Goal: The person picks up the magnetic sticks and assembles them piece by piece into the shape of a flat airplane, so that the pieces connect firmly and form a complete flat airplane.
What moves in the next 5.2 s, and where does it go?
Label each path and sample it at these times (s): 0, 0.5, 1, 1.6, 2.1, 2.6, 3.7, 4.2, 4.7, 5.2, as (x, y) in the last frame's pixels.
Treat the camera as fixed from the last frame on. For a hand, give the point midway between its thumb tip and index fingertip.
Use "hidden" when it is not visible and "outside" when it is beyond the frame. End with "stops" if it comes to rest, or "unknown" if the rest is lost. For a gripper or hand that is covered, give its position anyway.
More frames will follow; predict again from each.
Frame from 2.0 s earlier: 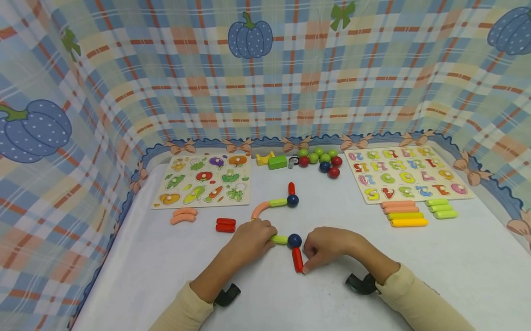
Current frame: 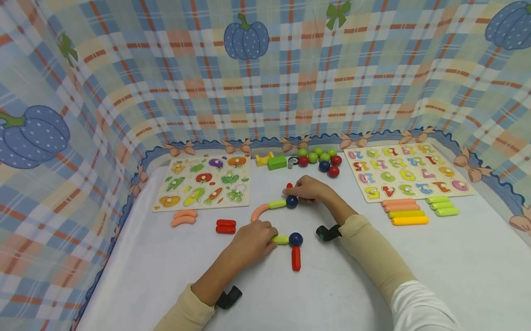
dark blue magnetic ball: (324, 166) (324, 166) (324, 166) (324, 166) (324, 166) (324, 166) (324, 166) (312, 175) (297, 182) (295, 183)
left hand: (278, 240) (278, 240) (278, 240) (278, 241) (278, 241) (279, 241) (291, 194) (295, 197) stops
right hand: (292, 193) (293, 194) (294, 193) (293, 189) (291, 190) (293, 190) (325, 168) (315, 176) (299, 181) (328, 170)

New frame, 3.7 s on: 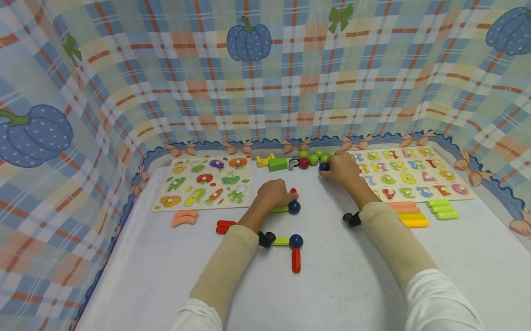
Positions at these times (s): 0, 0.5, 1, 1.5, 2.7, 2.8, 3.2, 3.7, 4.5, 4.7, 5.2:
dark blue magnetic ball: (324, 168) (313, 177) (297, 184) stops
red magnetic ball: (334, 173) (334, 173) (334, 173) (333, 171) (309, 269) (307, 270) (303, 272) stops
curved pink magnetic stick: (183, 220) (183, 220) (183, 220) (183, 220) (183, 220) (183, 220) (183, 220) (183, 220) (191, 220) (188, 220) (197, 234)
left hand: (292, 196) (295, 198) (296, 198) (295, 202) (304, 256) (304, 256) (303, 253) (302, 250) (196, 217) (195, 221) (203, 238)
right hand: (326, 170) (316, 178) (300, 182) (328, 172) (311, 267) (310, 268) (310, 274) (303, 274) (322, 247) stops

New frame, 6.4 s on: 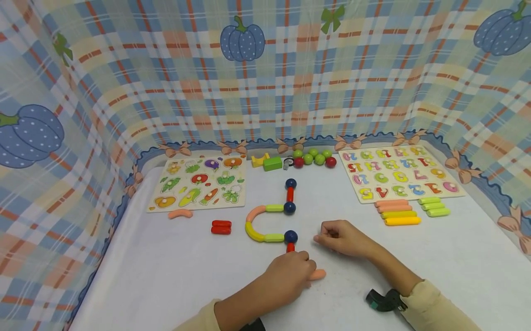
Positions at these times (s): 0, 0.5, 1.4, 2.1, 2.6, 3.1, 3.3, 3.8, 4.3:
curved pink magnetic stick: (314, 275) (309, 277) (314, 279) (315, 285) stops
curved pink magnetic stick: (180, 213) (180, 213) (180, 213) (180, 213) (180, 213) (185, 213) (183, 213) (237, 187) (300, 172)
left hand: (312, 278) (301, 279) (307, 284) (307, 284) (307, 281) (194, 208) (185, 214) (240, 190) (299, 174)

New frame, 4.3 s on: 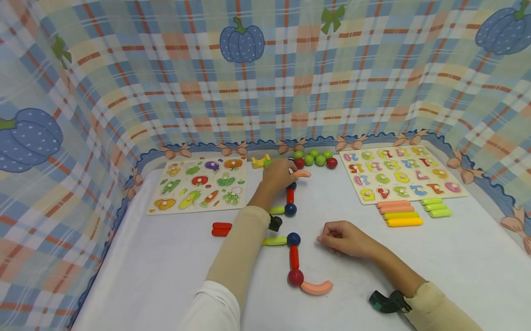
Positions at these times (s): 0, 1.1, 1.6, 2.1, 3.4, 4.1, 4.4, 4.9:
left hand: (299, 175) (293, 180) (292, 179) (292, 179) (289, 186) stops

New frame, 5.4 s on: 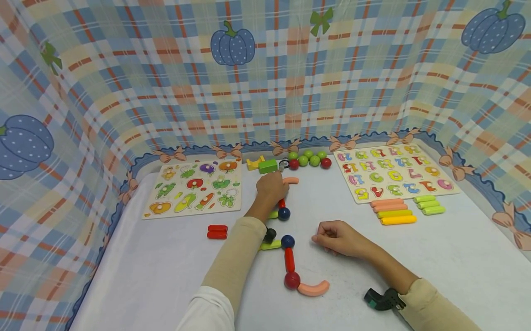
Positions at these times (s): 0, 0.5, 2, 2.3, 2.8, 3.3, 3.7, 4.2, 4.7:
red magnetic ball: (325, 164) (325, 164) (322, 168) (303, 179) stops
red magnetic ball: (293, 165) (293, 165) (293, 165) (293, 165) (293, 164) (290, 166) (295, 172) (330, 273) (329, 278)
left hand: (285, 185) (284, 185) (284, 182) (284, 181) (285, 182) (312, 260) (312, 296) stops
right hand: (318, 240) (318, 240) (321, 169) (303, 179) (297, 162) (290, 168) (290, 178) (325, 276) (323, 286)

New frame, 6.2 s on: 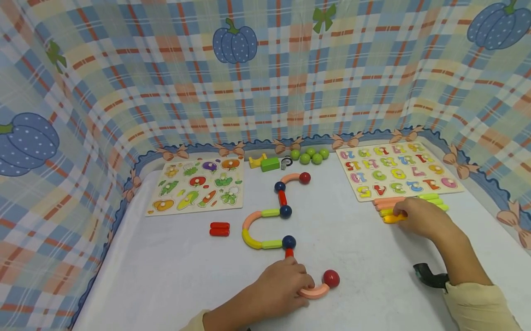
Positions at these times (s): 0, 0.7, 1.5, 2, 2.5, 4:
long golden-yellow magnetic stick: (396, 219) (335, 224) (309, 192) stops
long mustard-yellow magnetic stick: (387, 212) (387, 212) (387, 212) (387, 212) (389, 213) (327, 243)
left hand: (312, 295) (298, 197) (295, 196) (295, 195) (314, 248) (307, 293)
right hand: (393, 221) (333, 218) (311, 189) (314, 191) (384, 206) (330, 241)

